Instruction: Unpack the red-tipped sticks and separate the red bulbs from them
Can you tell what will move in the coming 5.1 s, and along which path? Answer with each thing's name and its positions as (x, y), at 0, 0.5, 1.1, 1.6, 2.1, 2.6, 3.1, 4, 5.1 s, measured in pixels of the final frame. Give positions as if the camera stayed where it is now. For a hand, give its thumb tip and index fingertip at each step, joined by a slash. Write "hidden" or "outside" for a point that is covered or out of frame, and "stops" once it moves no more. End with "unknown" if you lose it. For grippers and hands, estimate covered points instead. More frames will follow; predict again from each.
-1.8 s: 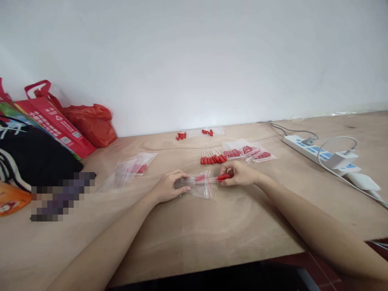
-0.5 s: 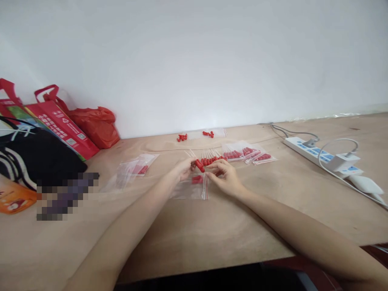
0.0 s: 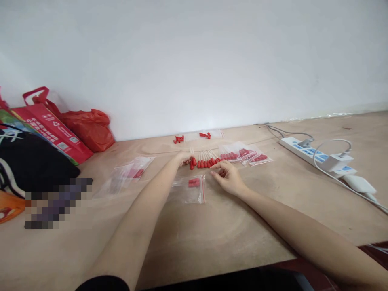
clear zip bag: (189, 190) (189, 190) (188, 191) (188, 191) (190, 191) (187, 191) (180, 192) hidden (127, 175)
bunch of red-tipped sticks: (192, 183) (192, 183) (192, 183) (192, 187) (207, 190) (222, 169) (201, 162) hidden hidden
right hand: (213, 173)/(211, 171) (211, 178)/(209, 177) (202, 186)/(201, 187) (197, 192)/(197, 186) (210, 196)/(211, 191) (227, 167)/(226, 162) (203, 157)/(196, 155) (214, 175)/(208, 171) (220, 177)/(214, 173)

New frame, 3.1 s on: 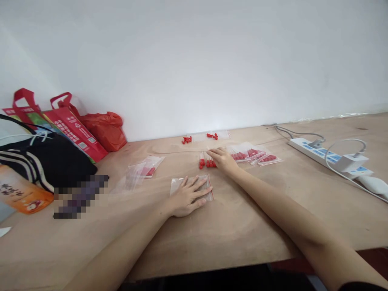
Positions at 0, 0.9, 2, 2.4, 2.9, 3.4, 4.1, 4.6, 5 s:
clear zip bag: (192, 188) hidden (142, 171) stops
clear zip bag: (149, 167) hidden (156, 163) (177, 178) (177, 178) (181, 177) (202, 186) (203, 192) (202, 197)
right hand: (212, 156)/(206, 154) (223, 173)/(218, 169) (230, 175)/(224, 171) (229, 177)/(223, 172) (228, 177)/(223, 174) (228, 178)/(222, 175) (222, 186)/(217, 185) (220, 185)/(217, 183) (218, 187)/(216, 187)

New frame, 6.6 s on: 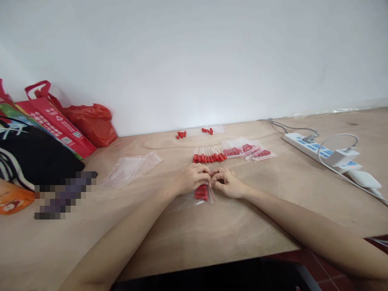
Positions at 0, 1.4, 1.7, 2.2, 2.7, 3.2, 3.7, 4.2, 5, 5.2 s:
clear zip bag: (196, 192) (194, 194) (196, 195) (198, 200) (202, 190) stops
bunch of red-tipped sticks: hidden hidden hidden hidden hidden hidden hidden (204, 186) (218, 182) (226, 175)
left hand: (209, 181)/(209, 184) (207, 179)/(204, 184) (203, 176)/(204, 181) (209, 183)/(209, 187) (204, 198)/(206, 178) (198, 190)/(202, 178) (197, 190)/(202, 181) (196, 191)/(200, 181) stops
right hand: (212, 184)/(210, 188) (212, 179)/(213, 184) (215, 177)/(215, 181) (217, 186)/(216, 190) (221, 186)/(215, 189) (213, 197)/(213, 183) (214, 194)/(212, 184) (212, 193)/(211, 183) (220, 193)/(216, 182) (228, 185)/(224, 176)

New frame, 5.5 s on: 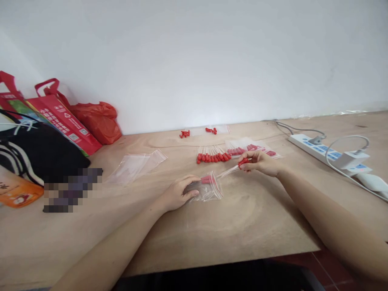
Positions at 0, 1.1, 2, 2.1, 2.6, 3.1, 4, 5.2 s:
clear zip bag: (206, 188) (198, 189) (199, 189) (199, 189) (204, 188) (204, 189) (198, 189) (198, 189)
bunch of red-tipped sticks: (240, 164) (189, 159) (195, 158) stops
bunch of red-tipped sticks: (204, 179) (204, 179) (204, 179) (204, 179) (204, 179) (206, 184) (241, 147) (230, 154)
left hand: (198, 192)/(202, 182) (193, 150)/(192, 155) (189, 159)/(187, 159) (188, 165)/(186, 164) (199, 191)/(202, 177) (199, 191)/(203, 178) (185, 167)/(181, 164) (186, 158)/(185, 158)
right hand: (242, 169)/(240, 164) (222, 173)/(220, 163) (218, 178)/(219, 175) (217, 179)/(220, 177) (211, 185)/(207, 181) (210, 192)/(209, 183) (247, 143)/(244, 140) (230, 155)/(228, 153)

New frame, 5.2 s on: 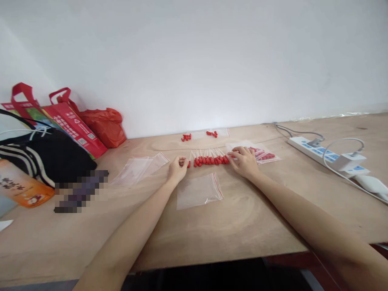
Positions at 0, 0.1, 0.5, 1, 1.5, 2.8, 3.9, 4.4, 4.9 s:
clear zip bag: (199, 191) (199, 191) (199, 191) (199, 191) (199, 191) (149, 172) (141, 175) stops
clear zip bag: (236, 149) (236, 149) (236, 149) (238, 150) (251, 147) (211, 194) (207, 186) (208, 189) (209, 190)
bunch of red-tipped sticks: hidden hidden hidden hidden (257, 141) (213, 185) (209, 186) (209, 192) (211, 192)
left hand: (188, 161)/(187, 160) (190, 165)/(188, 166) (185, 165)/(183, 161) (193, 162)/(192, 162) (190, 162)/(190, 162) (149, 165)/(143, 167) (200, 192)/(212, 177) (214, 184)/(219, 185) (217, 184)/(218, 186)
right hand: (230, 157)/(229, 156) (236, 159)/(235, 155) (241, 160)/(237, 154) (245, 154)/(241, 154) (272, 139)/(272, 140) (224, 176)/(227, 176) (220, 187)/(217, 179) (216, 190)/(218, 175) (217, 188)/(217, 175)

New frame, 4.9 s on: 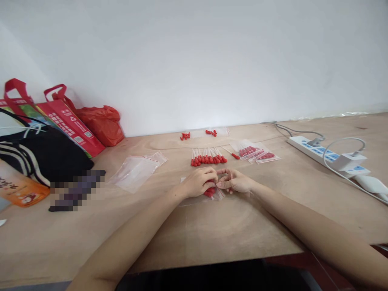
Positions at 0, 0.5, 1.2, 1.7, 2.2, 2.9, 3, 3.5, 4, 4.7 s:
clear zip bag: (207, 190) (206, 189) (203, 190) (201, 192) (196, 190) (203, 187) stops
bunch of red-tipped sticks: (209, 192) (209, 191) (206, 190) (203, 191) (202, 185) (204, 186) (204, 185) (204, 182) (206, 182) (217, 177)
left hand: (215, 183)/(216, 186) (215, 182)/(215, 186) (209, 180)/(211, 183) (210, 182)/(209, 185) (200, 173)/(206, 175) (198, 190)/(200, 177) (198, 190)/(201, 178) stops
right hand: (215, 187)/(216, 174) (218, 187)/(215, 175) (219, 189)/(214, 187) (216, 184)/(216, 188) (218, 186)/(217, 188) (214, 187)/(212, 186) (214, 193)/(211, 185) (208, 194)/(211, 183) (209, 191)/(210, 186) (219, 185)/(220, 176)

